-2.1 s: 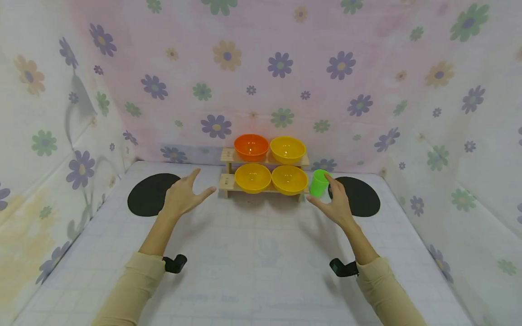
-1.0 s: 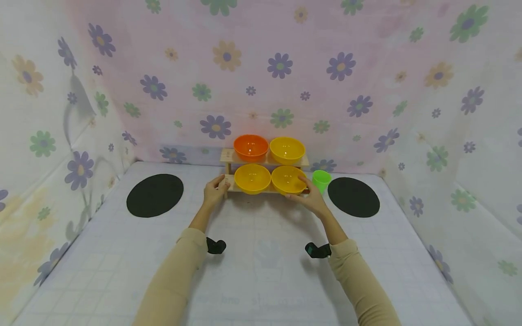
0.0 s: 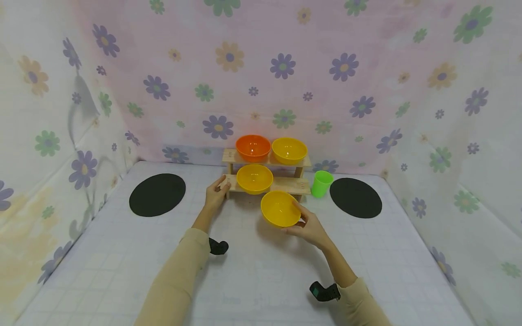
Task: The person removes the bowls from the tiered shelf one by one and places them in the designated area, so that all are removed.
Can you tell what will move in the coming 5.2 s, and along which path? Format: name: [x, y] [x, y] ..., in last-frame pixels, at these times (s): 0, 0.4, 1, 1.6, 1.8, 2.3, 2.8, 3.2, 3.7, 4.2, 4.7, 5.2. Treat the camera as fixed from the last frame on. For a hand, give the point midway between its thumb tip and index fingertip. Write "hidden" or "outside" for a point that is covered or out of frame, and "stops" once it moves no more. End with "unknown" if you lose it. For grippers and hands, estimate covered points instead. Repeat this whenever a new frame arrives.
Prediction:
yellow plastic bowl: [281, 209] [258, 218] [247, 219] stops
yellow plastic bowl: [254, 178] [254, 178] [254, 178] [254, 178] [254, 178] [256, 178] [262, 182] [271, 188] [282, 196] [287, 208] [287, 219] [286, 222]
right hand: [292, 213] [269, 221] [258, 223] [270, 186] [265, 185] [268, 183] [273, 187] [283, 192] [294, 201] [299, 213] [299, 223] [299, 227]

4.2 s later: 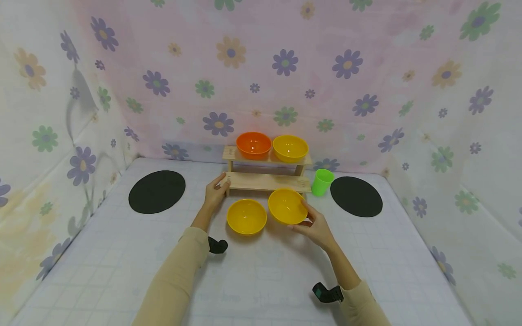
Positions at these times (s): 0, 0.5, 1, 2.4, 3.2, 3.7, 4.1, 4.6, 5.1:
yellow plastic bowl: [288, 206] [287, 217] stops
yellow plastic bowl: [290, 149] [290, 149] [290, 149] [290, 149] [290, 149] [292, 150] [293, 154] [295, 162] [300, 172]
right hand: [300, 212] [300, 222] [300, 226] [308, 173] [300, 156] [299, 156] [303, 159] [306, 167] [313, 178]

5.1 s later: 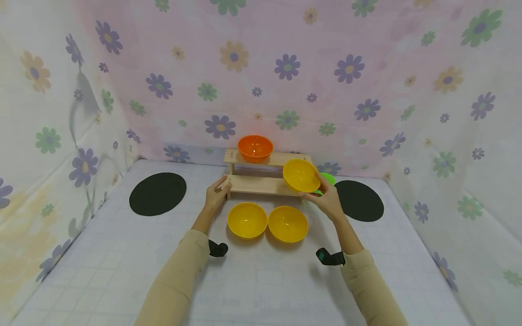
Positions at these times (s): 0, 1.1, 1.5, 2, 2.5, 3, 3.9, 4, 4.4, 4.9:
yellow plastic bowl: [302, 176] [319, 202] [324, 209] [326, 216] [327, 220] stops
right hand: [314, 182] [331, 208] [335, 216] [338, 223] [339, 227] [339, 229] [338, 210] [335, 208] [321, 192] [300, 171]

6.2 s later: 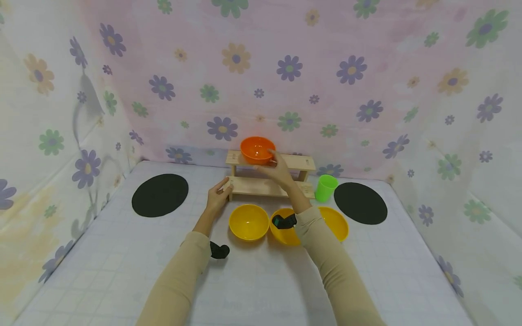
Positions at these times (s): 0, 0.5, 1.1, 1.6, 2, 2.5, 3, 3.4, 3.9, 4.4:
orange plastic bowl: [258, 150] [260, 155] [264, 166] [272, 176] [277, 185] [292, 197] [315, 209] [341, 213] [364, 217] [370, 223]
right hand: [268, 158] [272, 162] [277, 171] [285, 181] [290, 191] [304, 203] [328, 215] [354, 221] [377, 225] [384, 229]

